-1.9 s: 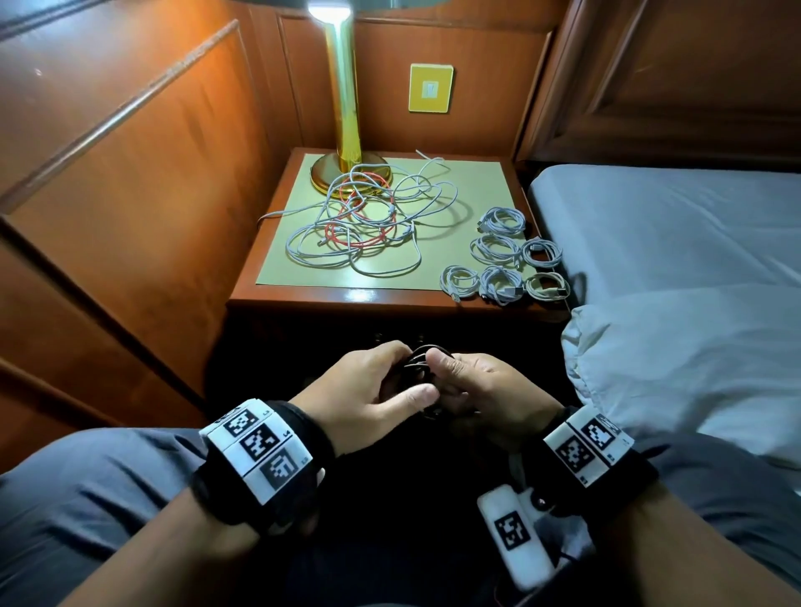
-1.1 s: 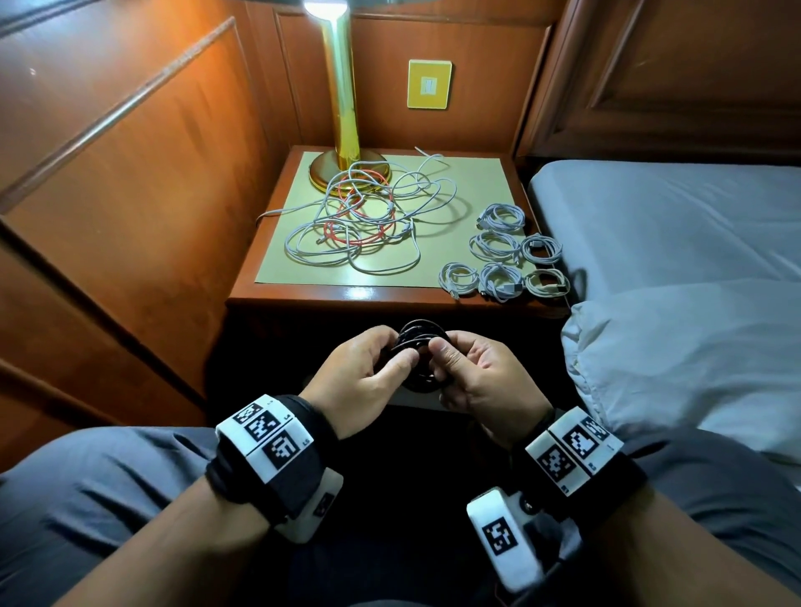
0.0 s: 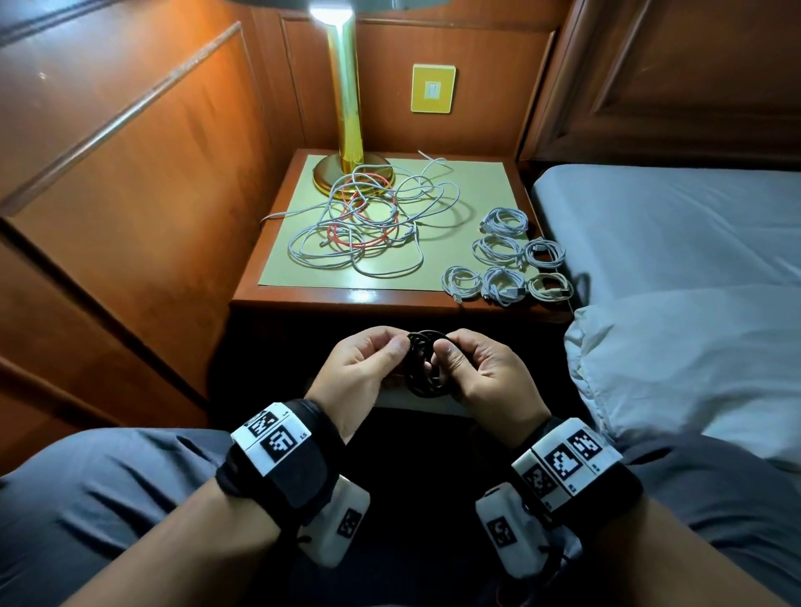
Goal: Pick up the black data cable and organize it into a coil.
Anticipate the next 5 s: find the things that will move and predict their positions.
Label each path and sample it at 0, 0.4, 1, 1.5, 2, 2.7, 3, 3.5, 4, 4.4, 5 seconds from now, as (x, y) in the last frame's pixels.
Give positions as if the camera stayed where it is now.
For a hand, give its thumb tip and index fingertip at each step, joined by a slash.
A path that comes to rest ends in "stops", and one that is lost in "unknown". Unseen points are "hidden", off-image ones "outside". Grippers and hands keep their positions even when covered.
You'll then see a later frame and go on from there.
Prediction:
black data cable: (425, 363) (423, 368) (361, 310) (300, 266) (267, 265) (292, 271) (289, 274) (296, 269) (299, 264) (307, 265) (326, 254)
left hand: (415, 344)/(419, 347) (420, 368)/(419, 343) (353, 304)/(350, 283) (275, 288)/(275, 268) (254, 266)/(259, 266) (281, 285)/(276, 266) (287, 283)/(284, 279) (292, 283)/(291, 279) (288, 268)/(280, 247) (299, 271)/(277, 279) (292, 265)/(267, 284)
right hand: (437, 344)/(434, 367) (433, 349)/(427, 363) (373, 288)/(368, 302) (309, 234)/(307, 263) (263, 244)/(267, 271) (289, 251)/(295, 279) (296, 261)/(296, 286) (303, 254)/(296, 276) (304, 252)/(294, 272) (311, 261)/(315, 285) (341, 218)/(343, 257)

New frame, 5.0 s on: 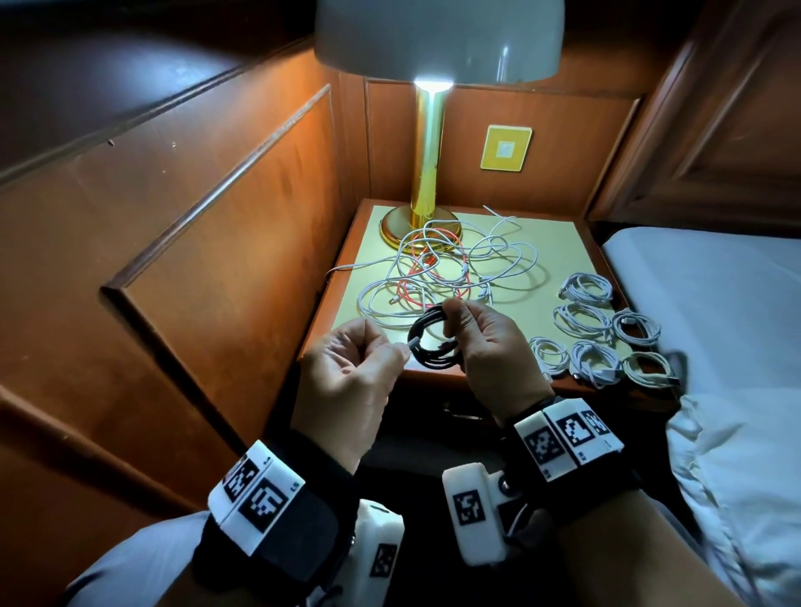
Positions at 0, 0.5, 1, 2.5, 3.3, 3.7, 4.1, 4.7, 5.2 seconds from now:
black data cable: (436, 337) (415, 346) (395, 345) (451, 342) (414, 352) (411, 348) (424, 347) (434, 349) (434, 352)
left hand: (402, 351)/(378, 374) (414, 353)/(396, 353) (382, 344)/(376, 348) (401, 353)/(396, 356) (391, 339)/(398, 349) (392, 336)/(392, 329) (410, 345)/(416, 332) (414, 345)/(425, 339) (416, 349)/(427, 345)
right hand: (449, 295)/(446, 337) (428, 317)/(427, 353) (416, 353)/(410, 336) (461, 328)/(466, 340) (459, 357)/(449, 354) (456, 369)/(447, 348) (457, 350)/(451, 332) (446, 354)/(453, 352) (440, 348)/(435, 347)

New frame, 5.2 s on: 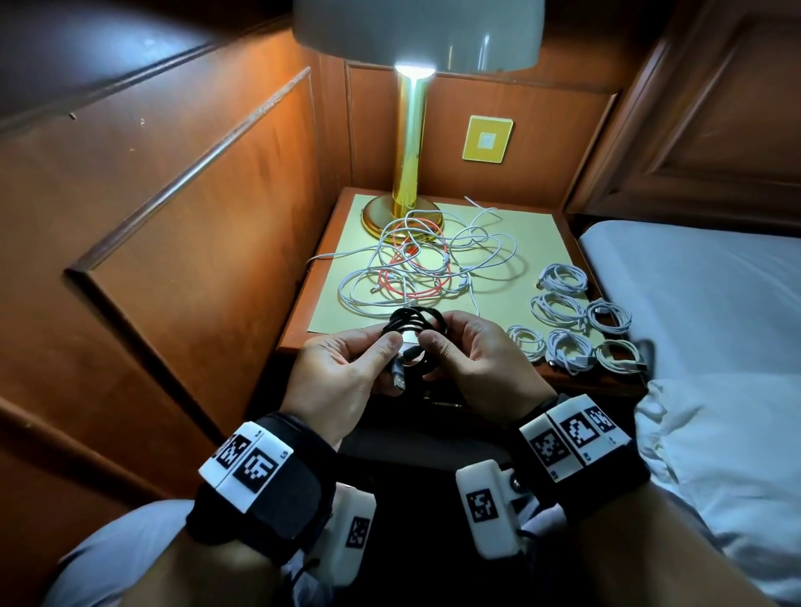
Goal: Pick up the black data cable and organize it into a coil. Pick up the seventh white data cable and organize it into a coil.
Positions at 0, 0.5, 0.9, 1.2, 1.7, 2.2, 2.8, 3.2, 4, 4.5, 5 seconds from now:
black data cable: (414, 339) (412, 348) (401, 345) (406, 341) (409, 338) (408, 334) (412, 354) (514, 332) (511, 288) (511, 296) (511, 296)
left hand: (396, 336)/(407, 332) (399, 342)/(404, 336) (384, 332)/(389, 331) (388, 329)/(393, 329) (389, 326)/(392, 326) (387, 321)/(390, 325) (394, 347)/(400, 351) (517, 323)/(509, 326) (507, 278)/(505, 286) (494, 291)/(491, 300) (435, 326)/(427, 325)
right hand: (420, 335)/(416, 335) (414, 339)/(421, 339) (401, 345)/(395, 356) (405, 340)/(400, 344) (405, 342)/(399, 334) (400, 320)/(402, 348) (418, 376)/(417, 382) (535, 351)/(540, 374) (596, 345)/(600, 338) (595, 353)/(599, 345) (548, 334)/(548, 330)

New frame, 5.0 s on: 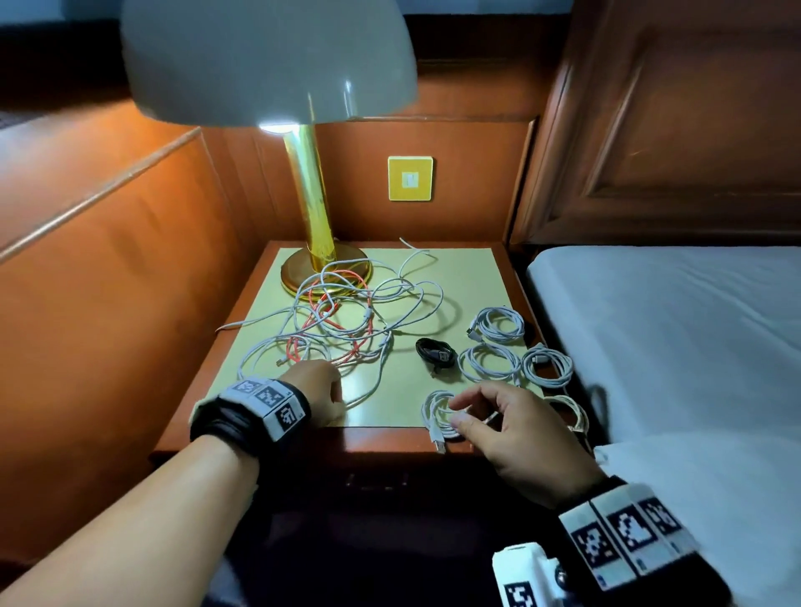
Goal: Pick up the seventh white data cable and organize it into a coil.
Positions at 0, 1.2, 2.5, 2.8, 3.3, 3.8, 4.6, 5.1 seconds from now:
white data cable: hidden (196, 364) (202, 330) (213, 341) (272, 379) (281, 388) (270, 292) (281, 270)
left hand: (341, 402)/(334, 401) (156, 348)/(146, 347) (197, 327)/(219, 325) (200, 359)/(227, 360) (219, 416)/(233, 430) (219, 406)/(247, 406) (231, 340)/(242, 318) (243, 349)/(243, 327)
right hand: (448, 415)/(449, 410) (341, 306)/(373, 290) (253, 372)/(260, 386) (288, 316)/(296, 324) (261, 316)/(278, 296) (290, 299)/(272, 270) (285, 294)/(264, 271) (308, 260)/(287, 248)

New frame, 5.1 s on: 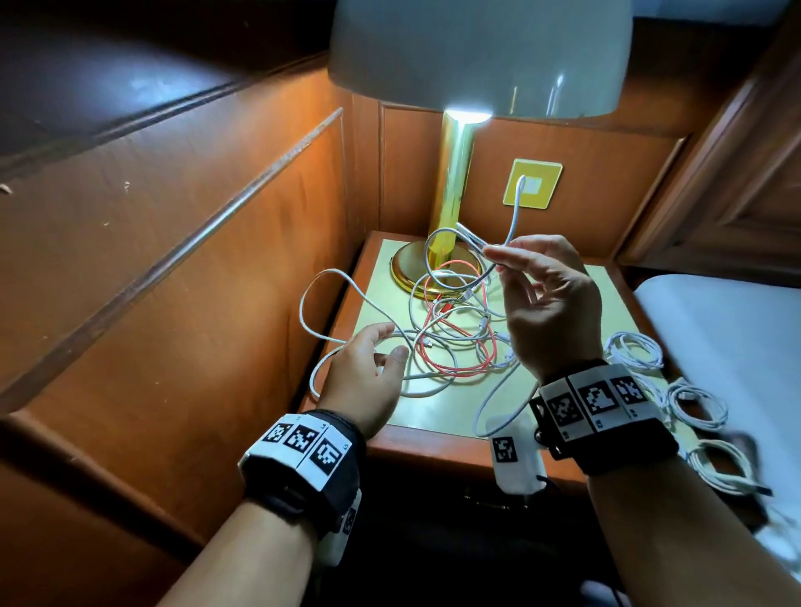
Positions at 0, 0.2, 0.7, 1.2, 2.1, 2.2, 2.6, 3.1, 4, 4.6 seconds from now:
white data cable: (463, 269) (457, 271) (410, 332) (360, 310) (421, 329) (421, 329) (429, 336) (409, 341) (507, 550) (479, 397)
left hand: (400, 344)/(394, 321) (407, 330)/(404, 319) (407, 303)/(408, 311) (368, 311)/(382, 301) (415, 345)/(436, 339) (411, 347)/(435, 340) (418, 360)/(441, 348) (408, 368)/(413, 338) (472, 541)/(459, 603) (451, 428)/(448, 435)
right hand: (507, 263)/(491, 248) (507, 266)/(485, 256) (424, 364)/(422, 374) (459, 336)/(465, 299) (493, 328)/(483, 292) (493, 317)/(487, 277) (484, 335)/(493, 291) (521, 311)/(512, 298) (633, 592)/outside (600, 369)/(563, 357)

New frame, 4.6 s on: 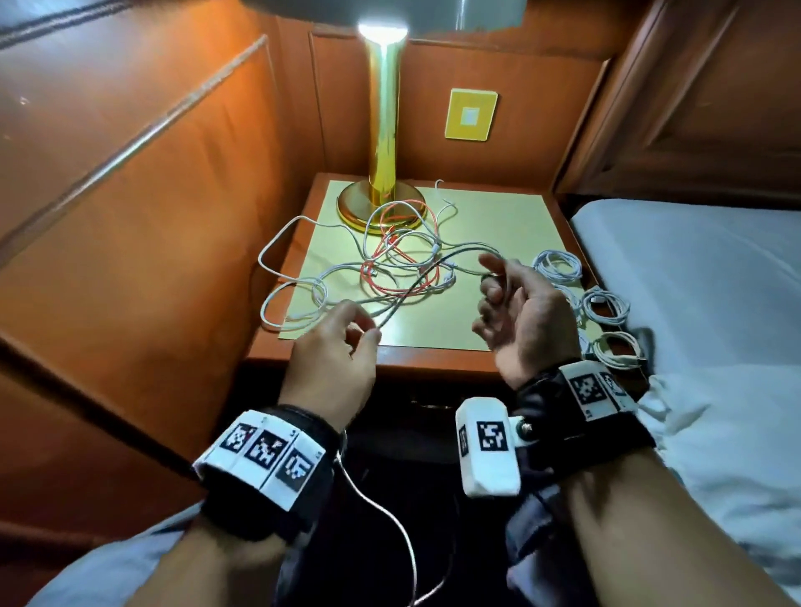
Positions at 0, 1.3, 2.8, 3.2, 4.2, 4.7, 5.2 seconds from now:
white data cable: (400, 300) (392, 328) (395, 349) (395, 348) (397, 362) (450, 272) (422, 276)
left hand: (378, 329)/(375, 334) (374, 313)/(377, 320) (383, 340)/(368, 343) (387, 332)/(376, 335) (396, 339)/(389, 335) (351, 335)/(353, 332) (381, 353)/(393, 328)
right hand: (501, 267)/(471, 260) (418, 320)/(398, 315) (434, 320)/(433, 324) (411, 348)/(418, 323) (426, 345)/(401, 359) (513, 269)/(497, 264) (468, 302)/(443, 298)

